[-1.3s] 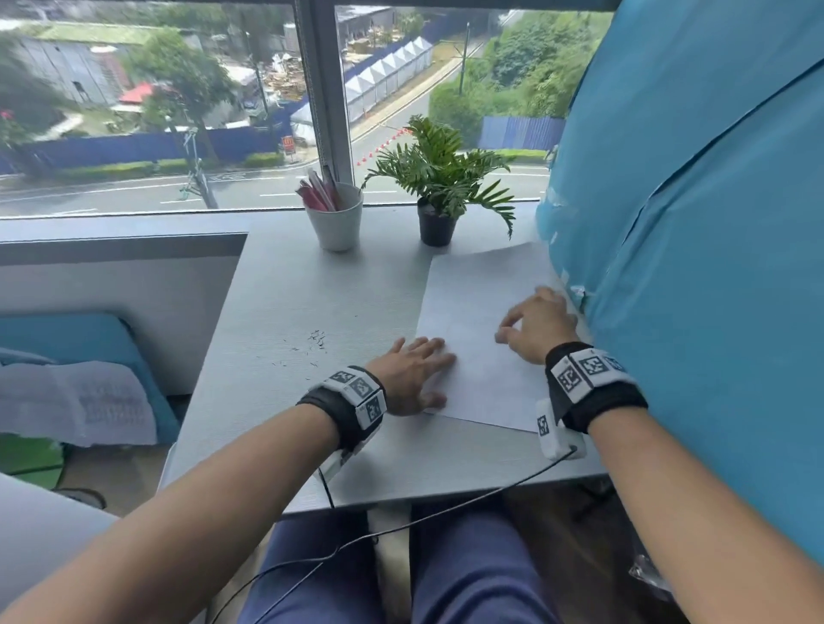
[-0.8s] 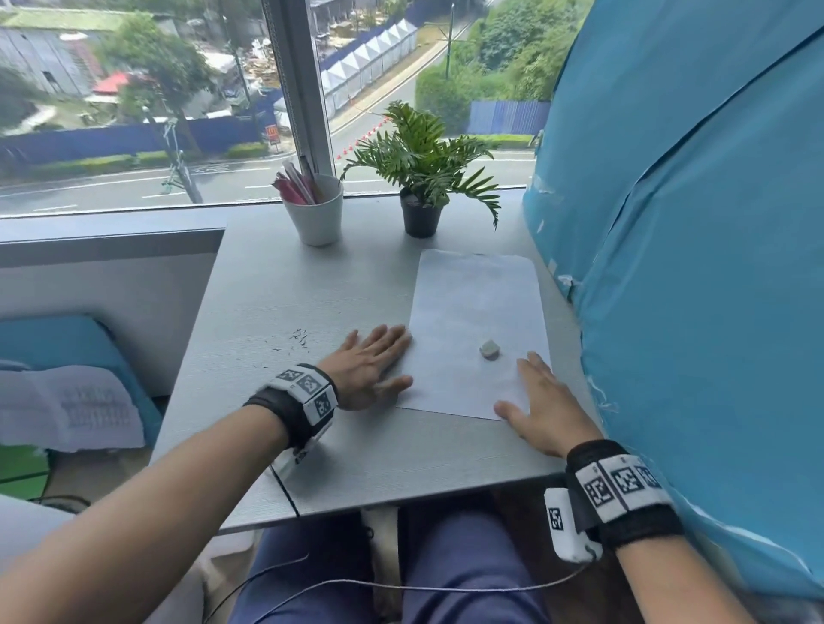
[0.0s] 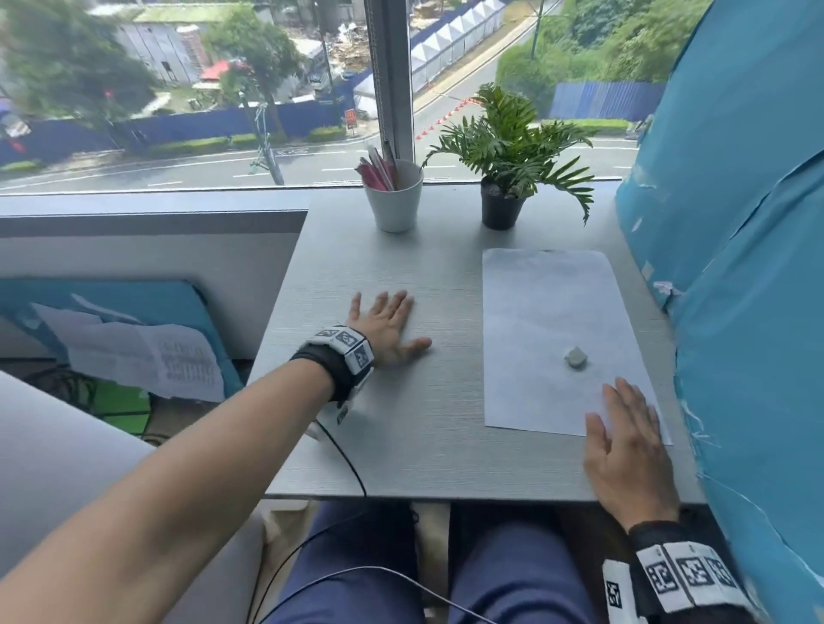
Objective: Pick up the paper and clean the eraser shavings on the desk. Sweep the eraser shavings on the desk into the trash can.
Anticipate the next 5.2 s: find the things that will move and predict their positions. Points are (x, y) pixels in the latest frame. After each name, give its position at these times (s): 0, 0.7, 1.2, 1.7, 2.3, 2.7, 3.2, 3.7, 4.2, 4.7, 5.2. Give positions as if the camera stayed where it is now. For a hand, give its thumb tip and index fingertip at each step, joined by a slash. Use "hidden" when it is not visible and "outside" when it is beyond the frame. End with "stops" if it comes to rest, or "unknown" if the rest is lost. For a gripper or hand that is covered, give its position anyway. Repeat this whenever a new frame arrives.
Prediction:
small white trash can: hidden hidden (238, 446) (238, 446) (238, 446) hidden hidden hidden (190, 450) (177, 479) (186, 467)
left hand: (434, 340)/(412, 296) (349, 393)/(373, 336) (387, 336)/(391, 295) unknown

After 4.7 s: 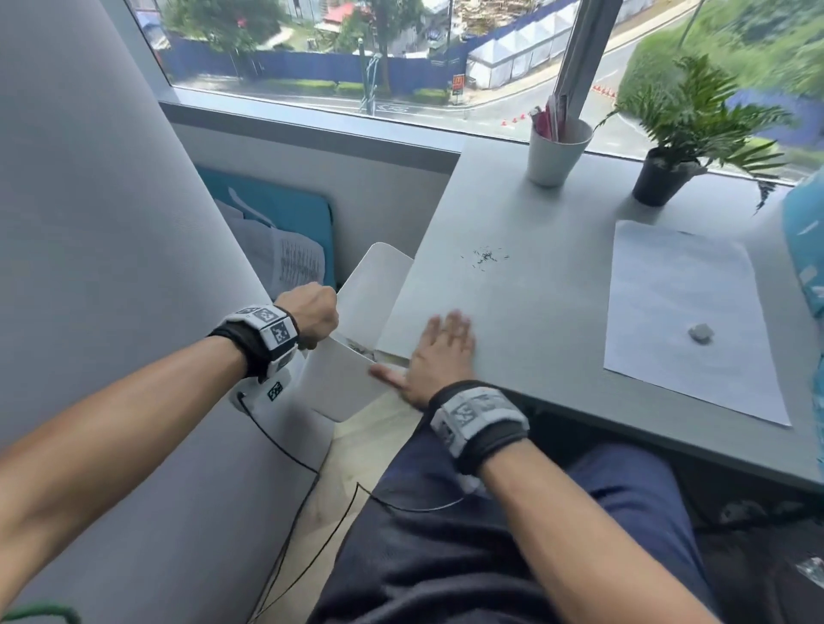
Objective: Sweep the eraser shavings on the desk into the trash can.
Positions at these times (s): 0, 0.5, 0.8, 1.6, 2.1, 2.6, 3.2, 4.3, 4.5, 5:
small white trash can: (354, 332) (354, 328) (357, 313) (372, 288) (377, 285) (371, 284) (367, 292) (374, 263) (374, 252) (380, 245)
dark eraser shavings: (485, 259) (485, 259) (485, 259) (445, 244) hidden hidden hidden hidden hidden hidden
left hand: (320, 319)/(313, 340) (321, 307)/(312, 327) (342, 289)/(334, 291) (352, 274)/(346, 274) (349, 270)/(346, 272) (342, 266)/(342, 275) (343, 275)/(339, 283) (340, 245)/(338, 251) (347, 234)/(345, 240) (358, 228)/(354, 232)
right hand: (375, 365)/(443, 320) (466, 288)/(529, 280) (360, 294)/(415, 270) (360, 282)/(397, 248) (349, 295)/(376, 271) (416, 273)/(454, 243) (382, 309)/(434, 270) (426, 258)/(484, 234) (372, 245)/(408, 220) (377, 245)/(405, 211)

